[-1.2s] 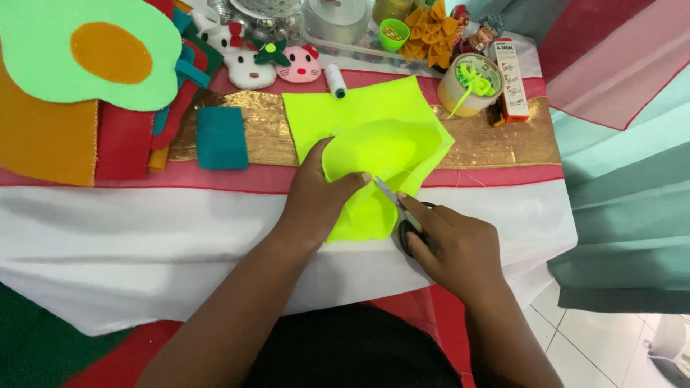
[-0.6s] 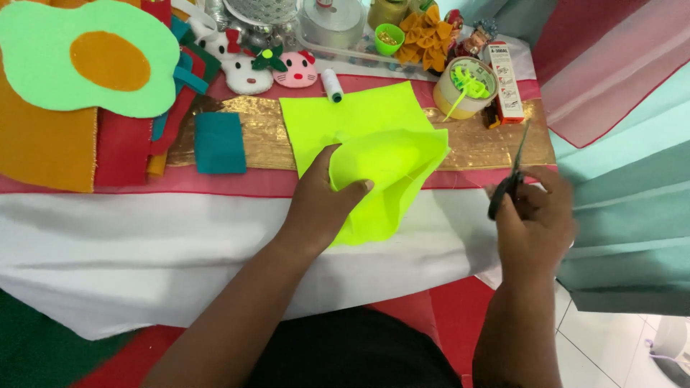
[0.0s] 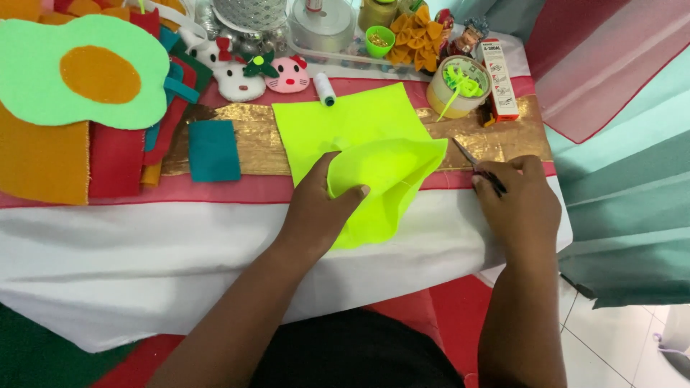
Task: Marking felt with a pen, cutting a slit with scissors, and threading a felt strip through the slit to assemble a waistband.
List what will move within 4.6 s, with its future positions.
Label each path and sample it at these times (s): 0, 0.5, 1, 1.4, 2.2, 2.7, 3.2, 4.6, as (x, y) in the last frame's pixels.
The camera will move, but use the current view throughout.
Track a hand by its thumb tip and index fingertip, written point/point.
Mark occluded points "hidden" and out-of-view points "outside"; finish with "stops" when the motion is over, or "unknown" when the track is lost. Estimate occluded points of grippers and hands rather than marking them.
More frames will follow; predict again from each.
neon yellow felt sheet with loop: (359, 165) (361, 165) (360, 166) (371, 177) (371, 179) (399, 88) (352, 143) (366, 128)
left hand: (364, 186)/(340, 152) (359, 188)/(343, 153) (364, 186)/(349, 157) (389, 272)/(403, 252) (323, 261)/(341, 251) outside (298, 89)/(291, 57) (300, 61)/(269, 47)
right hand: (478, 180)/(478, 166) (499, 171)/(499, 166) (575, 162)/(581, 151) (523, 175)/(524, 154) (476, 191)/(453, 194) outside (409, 67)/(395, 50) (422, 53)/(455, 35)

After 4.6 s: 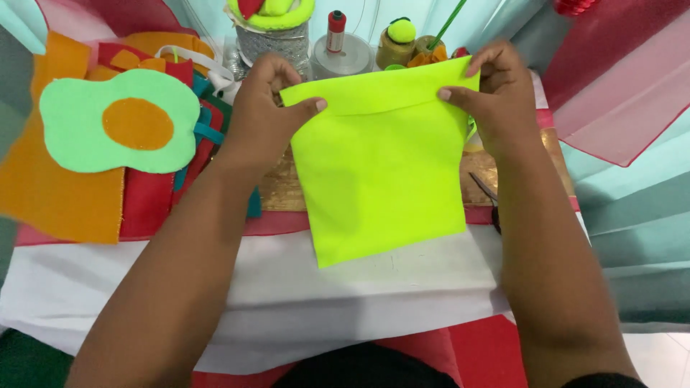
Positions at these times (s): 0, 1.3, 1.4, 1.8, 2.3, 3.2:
neon yellow felt sheet with loop: (385, 164) (387, 198) (390, 190) (393, 177) (397, 156) (394, 79)
left hand: (322, 102)/(294, 90) (361, 153)/(380, 140) (365, 147)/(373, 132) (354, 123)/(347, 93) (344, 92)/(338, 72) (318, 163)/(324, 126)
right hand: (440, 92)/(473, 75) (438, 121)/(412, 88) (438, 108)/(415, 49) (448, 44)/(459, 24) (460, 56)/(452, 25) outside

